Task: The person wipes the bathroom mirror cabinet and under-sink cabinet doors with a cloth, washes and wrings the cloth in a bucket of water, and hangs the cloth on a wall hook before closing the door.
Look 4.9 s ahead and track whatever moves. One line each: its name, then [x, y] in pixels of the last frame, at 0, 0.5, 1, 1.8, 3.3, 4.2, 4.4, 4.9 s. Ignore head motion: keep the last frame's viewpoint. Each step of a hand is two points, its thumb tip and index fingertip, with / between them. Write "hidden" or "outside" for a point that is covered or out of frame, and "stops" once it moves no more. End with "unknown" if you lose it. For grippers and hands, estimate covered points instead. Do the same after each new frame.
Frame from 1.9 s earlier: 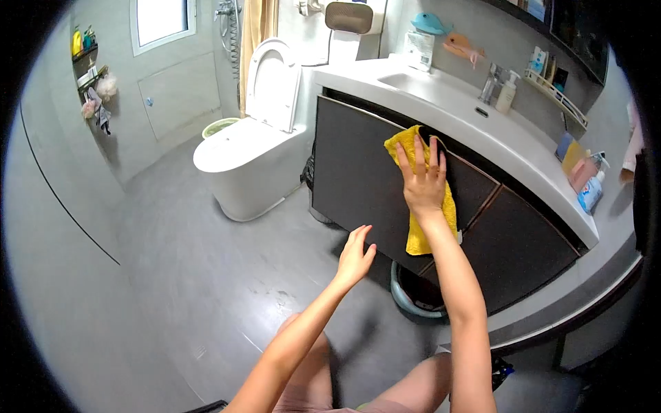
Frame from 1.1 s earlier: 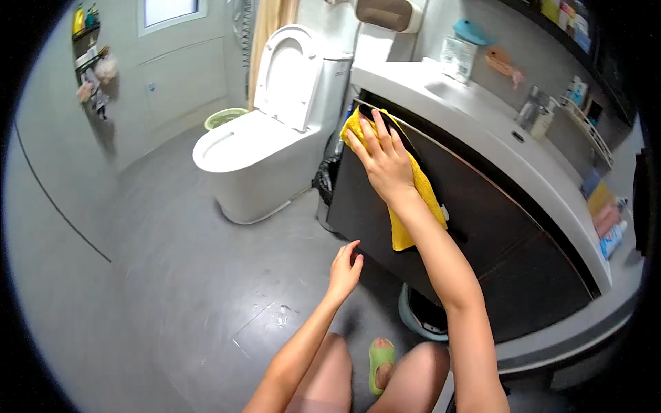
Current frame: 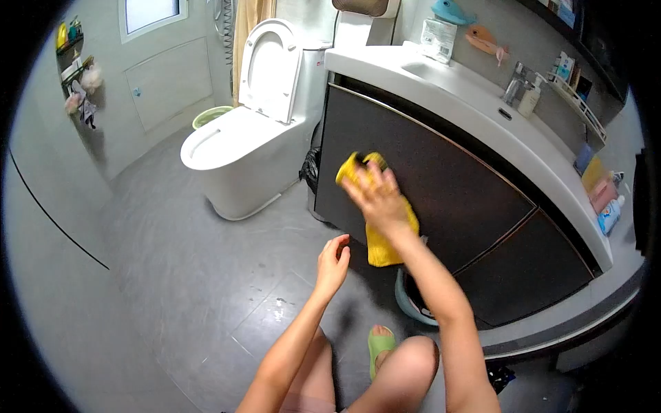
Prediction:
yellow cloth with black trim: [380, 212] [438, 245] [423, 183] [376, 251] [416, 253] [515, 246] [545, 257] [508, 222]
left hand: [345, 247]/[346, 236] [357, 254]/[358, 243] [358, 236]/[360, 226] [344, 244]/[333, 233] [404, 285]/[413, 272] [469, 279]/[487, 260] [491, 281]/[516, 269] [463, 272]/[479, 251]
right hand: [362, 196]/[348, 179] [455, 233]/[454, 218] [420, 155]/[417, 124] [350, 243]/[340, 231] [418, 260]/[409, 248] [524, 248]/[540, 234] [556, 251]/[579, 247] [517, 215]/[529, 194]

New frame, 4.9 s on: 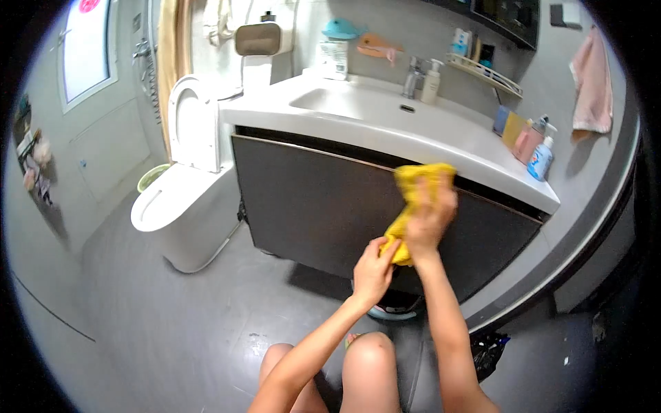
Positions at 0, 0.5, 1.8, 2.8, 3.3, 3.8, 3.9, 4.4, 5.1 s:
yellow cloth with black trim: [413, 206] [302, 183] [264, 203] [194, 180] outside outside outside [50, 78] [52, 109]
left hand: [388, 263]/[396, 241] [308, 244]/[307, 221] [283, 251]/[279, 240] [185, 211]/[181, 196] outside unknown
right hand: [419, 198]/[420, 177] [293, 165]/[281, 147] [255, 197]/[238, 184] [204, 156]/[194, 126] outside outside outside [69, 70]/[61, 81] [54, 96]/[55, 97]

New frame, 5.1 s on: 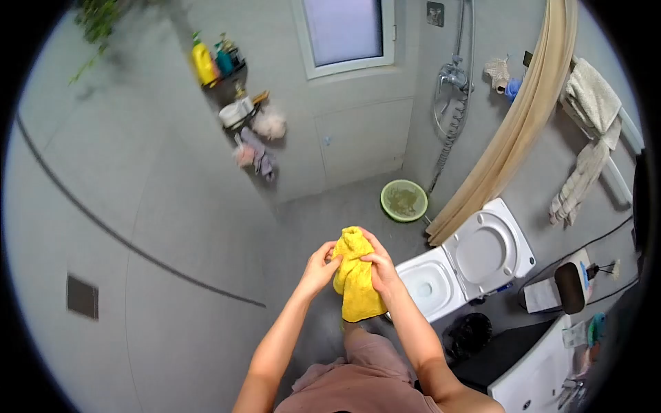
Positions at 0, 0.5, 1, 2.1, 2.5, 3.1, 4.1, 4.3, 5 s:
yellow cloth with black trim: [356, 274] [358, 164] [388, 171] [406, 211] [407, 197] [386, 175] [400, 204] [399, 205] [399, 198]
left hand: [341, 257]/[342, 245] [343, 151]/[344, 150] [386, 167]/[388, 167] [396, 210]/[404, 207] [391, 196]/[397, 195] [375, 175]/[378, 171] [399, 205]/[399, 196] [402, 195]/[403, 202] [402, 184]/[407, 186]
right hand: [363, 259]/[356, 229] [363, 177]/[377, 163] [381, 171]/[384, 173] [417, 205]/[422, 211] [409, 188]/[417, 192] [393, 171]/[394, 172] [406, 205]/[408, 197] [406, 207]/[408, 200] [407, 194]/[411, 195]

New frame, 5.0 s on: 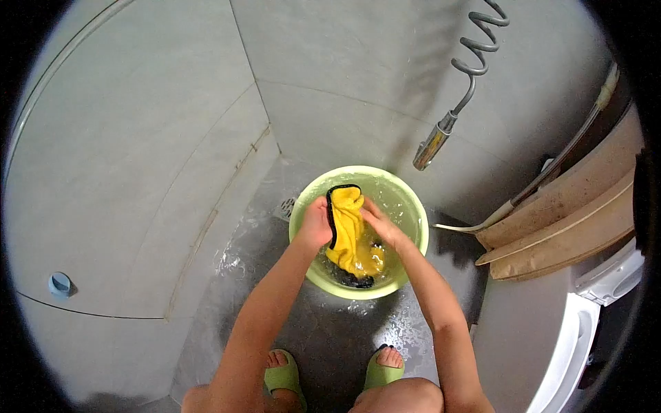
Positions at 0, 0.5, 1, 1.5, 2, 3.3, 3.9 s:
yellow cloth with black trim: [349, 235] [356, 240] [357, 239] [349, 248] [367, 245] [360, 243] [355, 235]
left hand: [327, 196]/[342, 191] [336, 226]/[329, 214] [349, 209]/[358, 209] [337, 223]/[332, 222] [341, 213]/[354, 220] [342, 212]/[357, 214] [345, 243]/[332, 215]
right hand: [360, 210]/[362, 202] [368, 224]/[370, 207] [331, 228]/[340, 225] [358, 220]/[366, 206] [322, 229]/[333, 221] [335, 210]/[345, 208] [363, 226]/[373, 204]

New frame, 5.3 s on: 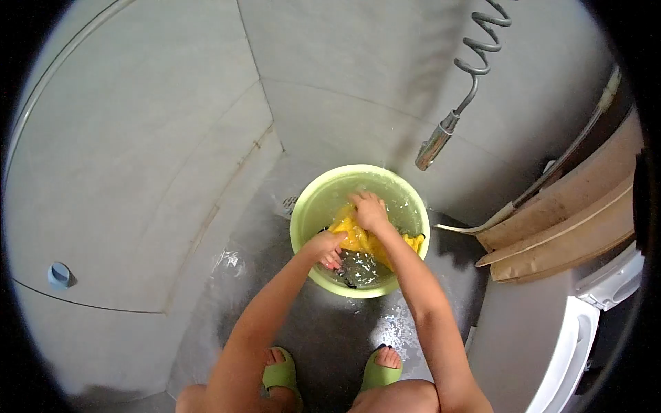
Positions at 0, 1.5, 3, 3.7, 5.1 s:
left hand: [345, 234]/[340, 253] [341, 214]/[349, 212] [345, 212]/[346, 218] [343, 226]/[322, 202] [355, 250]/[349, 219]
right hand: [355, 210]/[354, 198] [360, 207]/[367, 204] [348, 215]/[355, 213] [360, 214]/[368, 202] [366, 226]/[376, 213]

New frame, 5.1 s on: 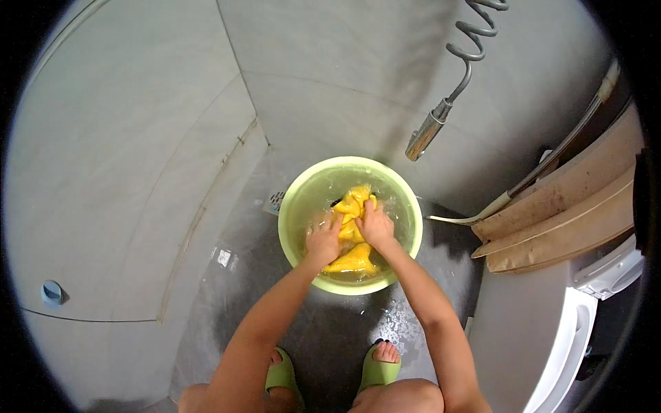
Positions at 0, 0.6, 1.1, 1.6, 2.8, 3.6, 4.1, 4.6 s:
yellow cloth with black trim: [351, 231] [350, 216] [344, 219] [349, 235] [357, 210] [373, 235] [356, 224] [338, 250]
left hand: [347, 245]/[339, 213] [369, 225]/[359, 196] [335, 199]/[340, 188] [344, 252]/[332, 208] [343, 198]/[336, 183] [370, 269]/[372, 220] [329, 210]/[354, 209] [346, 210]/[352, 219]
right hand: [357, 220]/[366, 206] [366, 166]/[359, 169] [373, 235]/[383, 220] [358, 234]/[357, 198] [382, 219]/[385, 211] [390, 212]/[372, 206] [358, 228]/[376, 199] [330, 260]/[319, 252]

